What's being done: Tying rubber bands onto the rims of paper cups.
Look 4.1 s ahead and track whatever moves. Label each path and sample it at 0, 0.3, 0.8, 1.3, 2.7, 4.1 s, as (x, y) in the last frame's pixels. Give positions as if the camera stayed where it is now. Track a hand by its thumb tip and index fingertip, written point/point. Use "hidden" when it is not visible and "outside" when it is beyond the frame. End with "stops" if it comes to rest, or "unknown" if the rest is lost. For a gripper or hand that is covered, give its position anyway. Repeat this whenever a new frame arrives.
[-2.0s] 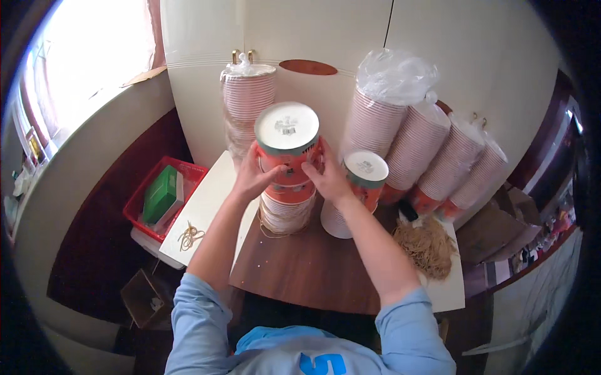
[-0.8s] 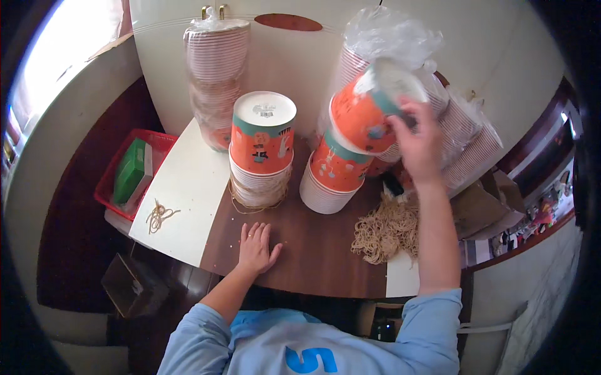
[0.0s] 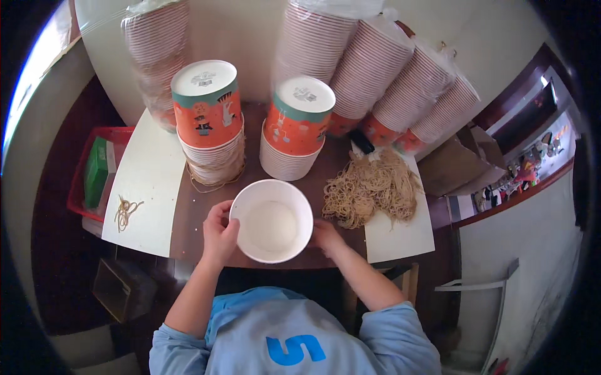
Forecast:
piece of tan twine: hidden hidden (369, 172) (362, 159) (268, 257) (252, 237)
left hand: (237, 218)/(233, 202) (231, 219)/(227, 206) (223, 227)/(216, 214) (269, 228)/(266, 203) (261, 252)/(275, 266) (231, 247)/(231, 239)
right hand: (305, 224)/(301, 225) (329, 192)/(331, 185) (374, 155)/(371, 157) (406, 146)/(396, 152) (277, 267)/(271, 255) (248, 236)/(250, 236)

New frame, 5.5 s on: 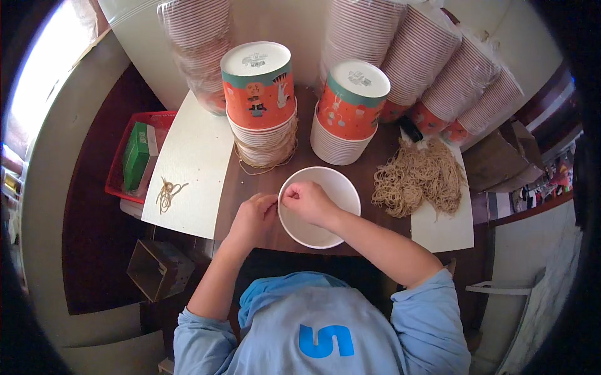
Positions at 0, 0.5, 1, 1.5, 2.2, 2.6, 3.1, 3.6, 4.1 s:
orange paper cup with green band: (319, 207) (320, 186) (323, 184) (326, 183) (321, 193) (322, 192) (319, 191) (312, 188) (287, 188)
piece of tan twine: (285, 199) (304, 211) (303, 207) (305, 208) (303, 240) (304, 240) (307, 241) (306, 234) (295, 231)
left hand: (275, 207)/(278, 199) (290, 221)/(290, 218) (299, 218)/(293, 210) (297, 217)/(294, 214) (304, 252)/(302, 251) (304, 257)/(300, 246) (305, 252)/(307, 235) (300, 241)/(299, 236) (296, 233)/(297, 234)
right hand: (283, 199)/(286, 201) (301, 211)/(301, 210) (307, 210)/(299, 203) (312, 207)/(306, 202) (311, 250)/(311, 246) (309, 250)/(309, 247) (310, 248)/(310, 245) (313, 237)/(313, 234) (302, 233)/(297, 227)

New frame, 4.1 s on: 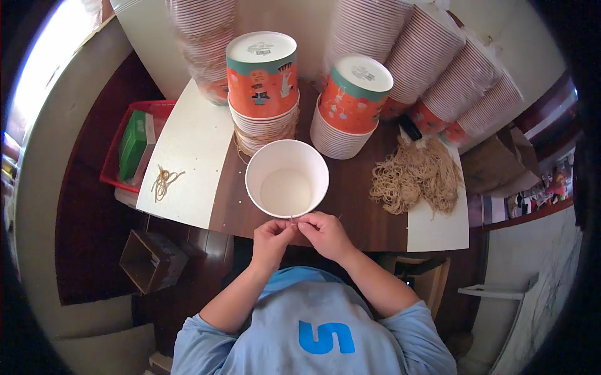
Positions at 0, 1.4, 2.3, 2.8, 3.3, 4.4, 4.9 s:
left hand: (293, 225)/(294, 227) (287, 226)/(289, 226) (287, 226)/(287, 226) (286, 225)/(286, 224) (286, 226)/(289, 228) (288, 229)/(286, 225) (282, 228)/(280, 227)

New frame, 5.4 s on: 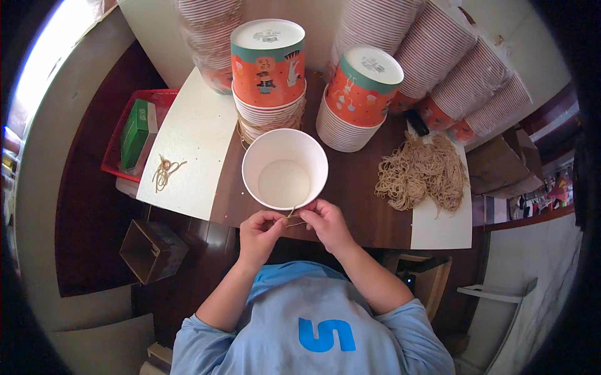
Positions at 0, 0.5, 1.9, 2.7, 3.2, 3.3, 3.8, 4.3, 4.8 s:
orange paper cup with green band: (285, 170) (284, 169) (287, 172) (326, 178) stops
piece of tan twine: (292, 218) (293, 218) (295, 230) (299, 224) (323, 227) (323, 228) (314, 218) (307, 229) (309, 234)
left hand: (284, 220)/(283, 218) (286, 219)/(287, 214) (292, 248)/(294, 247) (242, 244)/(246, 251) (294, 220)/(312, 242) (294, 227)/(311, 248) (295, 247)/(300, 255) (297, 230)/(306, 244) (304, 239)/(309, 245)
right hand: (300, 211)/(298, 210) (297, 215)/(295, 215) (298, 222)/(296, 217) (361, 213)/(360, 174) (335, 219)/(333, 220) (343, 213)/(340, 213) (335, 232)/(336, 198) (309, 239)/(303, 227) (314, 241)/(311, 234)

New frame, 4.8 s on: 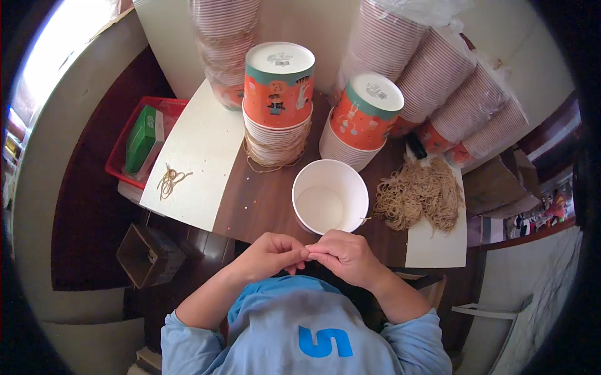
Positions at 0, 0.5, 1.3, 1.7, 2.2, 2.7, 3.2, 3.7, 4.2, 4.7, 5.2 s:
orange paper cup with green band: (330, 197) (330, 197) (318, 228) (322, 243) (320, 250) (316, 251) (319, 241) (333, 223) stops
piece of tan twine: (310, 248) (316, 248) (311, 239) (350, 257) (355, 269) (353, 272) (353, 262) (345, 196) (305, 212) stops
left hand: (305, 253)/(309, 259) (306, 256)/(309, 247) (294, 202)/(301, 189) (299, 210)/(303, 207) (295, 214)/(295, 216) (299, 216)/(291, 213) (296, 214)/(289, 205) (303, 223)/(297, 212) (288, 215)/(292, 213) stops
right hand: (314, 255)/(312, 249) (320, 250)/(323, 248) (352, 214)/(354, 214) (356, 226)/(359, 225) (354, 233)/(357, 232) (348, 238)/(352, 236) (348, 225)/(350, 222) (342, 198)/(344, 195) (307, 214)/(308, 213) stops

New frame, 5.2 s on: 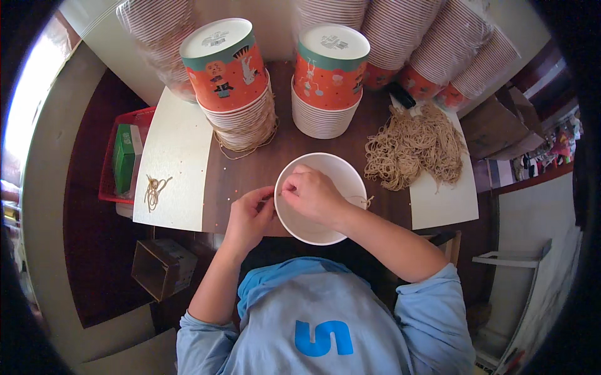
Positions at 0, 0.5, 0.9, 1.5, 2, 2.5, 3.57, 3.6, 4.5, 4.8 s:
orange paper cup with green band: (320, 198) (322, 186) (322, 182) (320, 189) (315, 189) (312, 190) (313, 190) (313, 190) (293, 169) (289, 162)
piece of tan twine: (285, 192) (289, 199) (288, 211) (294, 195) (284, 207) (279, 207) stops
left hand: (271, 199)/(276, 192) (276, 207)/(279, 208) (286, 248)/(287, 250) (285, 213)/(291, 206) (272, 216)/(277, 212) (268, 215)/(273, 210) (269, 220)/(276, 218) (269, 220)/(275, 218) (275, 221)/(272, 218) (273, 220)/(270, 217)
right hand: (287, 192)/(290, 192) (294, 199)/(292, 188) (328, 235)/(331, 217) (284, 203)/(286, 196) (291, 213)/(285, 205) (286, 214)/(285, 207) (287, 221)/(283, 213) (287, 220)/(284, 213) (295, 224)/(292, 221) (285, 215)/(279, 208)

